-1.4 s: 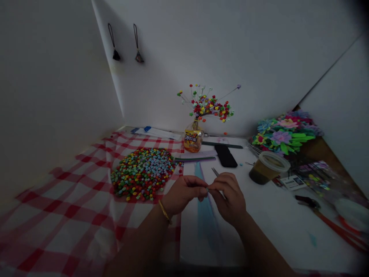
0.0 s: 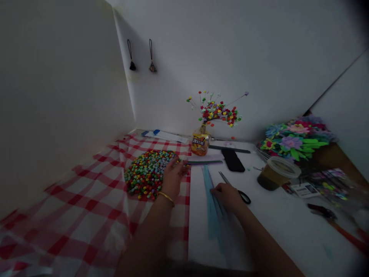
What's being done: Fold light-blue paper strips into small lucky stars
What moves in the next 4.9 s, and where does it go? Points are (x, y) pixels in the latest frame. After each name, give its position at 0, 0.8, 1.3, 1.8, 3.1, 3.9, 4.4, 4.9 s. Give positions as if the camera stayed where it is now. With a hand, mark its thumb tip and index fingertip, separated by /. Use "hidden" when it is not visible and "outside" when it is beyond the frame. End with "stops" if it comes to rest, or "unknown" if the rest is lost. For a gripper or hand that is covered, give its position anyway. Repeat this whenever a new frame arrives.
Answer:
light-blue paper strip: (217, 202) (223, 184) (220, 183) (220, 181) (214, 183) (210, 185) stops
left hand: (184, 162)/(179, 157) (208, 178)/(206, 177) (209, 184)/(205, 177) (205, 176)/(203, 171) (215, 192)/(217, 193) (207, 189)/(211, 194) (212, 180)/(210, 193) (213, 181)/(208, 187)
right hand: (212, 189)/(215, 194) (217, 182)/(213, 186) (215, 183)/(215, 187) (218, 178)/(220, 183) (224, 178)/(217, 174) (213, 184)/(213, 190) (212, 187)/(210, 178) (214, 186)/(211, 182)

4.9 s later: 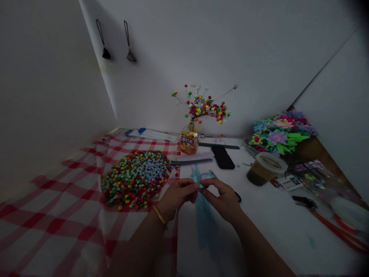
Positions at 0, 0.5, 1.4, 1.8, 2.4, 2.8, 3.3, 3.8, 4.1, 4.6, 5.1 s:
left hand: (202, 185)/(198, 191) (202, 190)/(199, 195) (203, 194)/(198, 188) (199, 187)/(196, 187) (201, 190)/(199, 186) (200, 188)/(196, 190) (205, 193)/(202, 187) (204, 192)/(201, 190) (201, 187)/(197, 185) (204, 188)/(200, 187) (201, 187)/(198, 185)
right hand: (204, 190)/(201, 184) (206, 194)/(198, 185) (204, 191)/(205, 197) (206, 189)/(208, 186) (202, 190)/(202, 191) (210, 181)/(209, 184) (210, 183)/(211, 188) (207, 187)/(208, 193) (203, 191)/(203, 187) (204, 190)/(206, 195) (203, 191)/(205, 195)

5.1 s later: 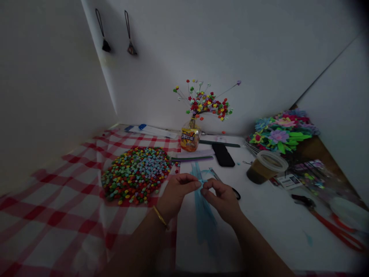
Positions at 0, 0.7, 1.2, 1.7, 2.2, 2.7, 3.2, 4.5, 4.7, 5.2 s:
left hand: (201, 183)/(198, 181) (204, 185)/(200, 184) (206, 189)/(202, 181) (201, 186)/(203, 182) (203, 184)/(200, 184) (204, 188)/(201, 185) (203, 187)/(199, 185) (207, 188)/(201, 187) (207, 187)/(201, 187) (207, 192)/(206, 181)
right hand: (203, 188)/(204, 192) (203, 187)/(204, 181) (205, 186)/(205, 189) (204, 189)/(208, 192) (203, 187)/(206, 190) (204, 185)/(207, 191) (205, 188)/(206, 188) (205, 187)/(206, 192) (205, 189)/(206, 190) (206, 188)/(209, 192)

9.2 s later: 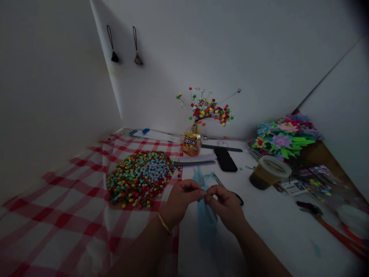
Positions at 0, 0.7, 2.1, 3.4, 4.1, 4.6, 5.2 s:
left hand: (205, 193)/(201, 192) (208, 196)/(204, 199) (203, 189)/(200, 191) (208, 194)/(204, 193) (208, 195)/(205, 194) (207, 195)/(204, 195) (207, 196)/(206, 198)
right hand: (206, 195)/(207, 200) (208, 192)/(209, 192) (205, 196)/(208, 201) (206, 196)/(210, 203) (207, 195)/(211, 202) (207, 196)/(211, 202) (209, 192)/(210, 196)

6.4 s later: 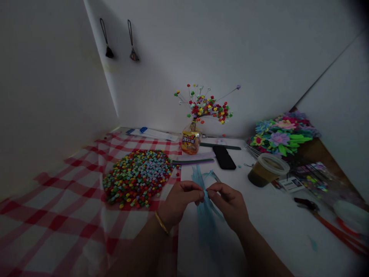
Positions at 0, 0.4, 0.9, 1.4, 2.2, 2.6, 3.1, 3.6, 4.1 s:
light-blue paper strip: (206, 195) (207, 195) (205, 196) (218, 198) (211, 178) (210, 187) (213, 184) (214, 187) (218, 187)
left hand: (204, 194)/(205, 194) (209, 195)/(208, 195) (202, 191)/(203, 194) (206, 200)/(207, 200) (213, 198)/(207, 189) (209, 195)/(206, 191) stops
right hand: (209, 191)/(207, 194) (211, 191)/(211, 195) (210, 194)/(203, 191) (209, 192)/(212, 198) (211, 186)/(212, 196) (212, 187)/(214, 196) (210, 189)/(211, 196) (212, 191)/(214, 194) (215, 189)/(215, 193)

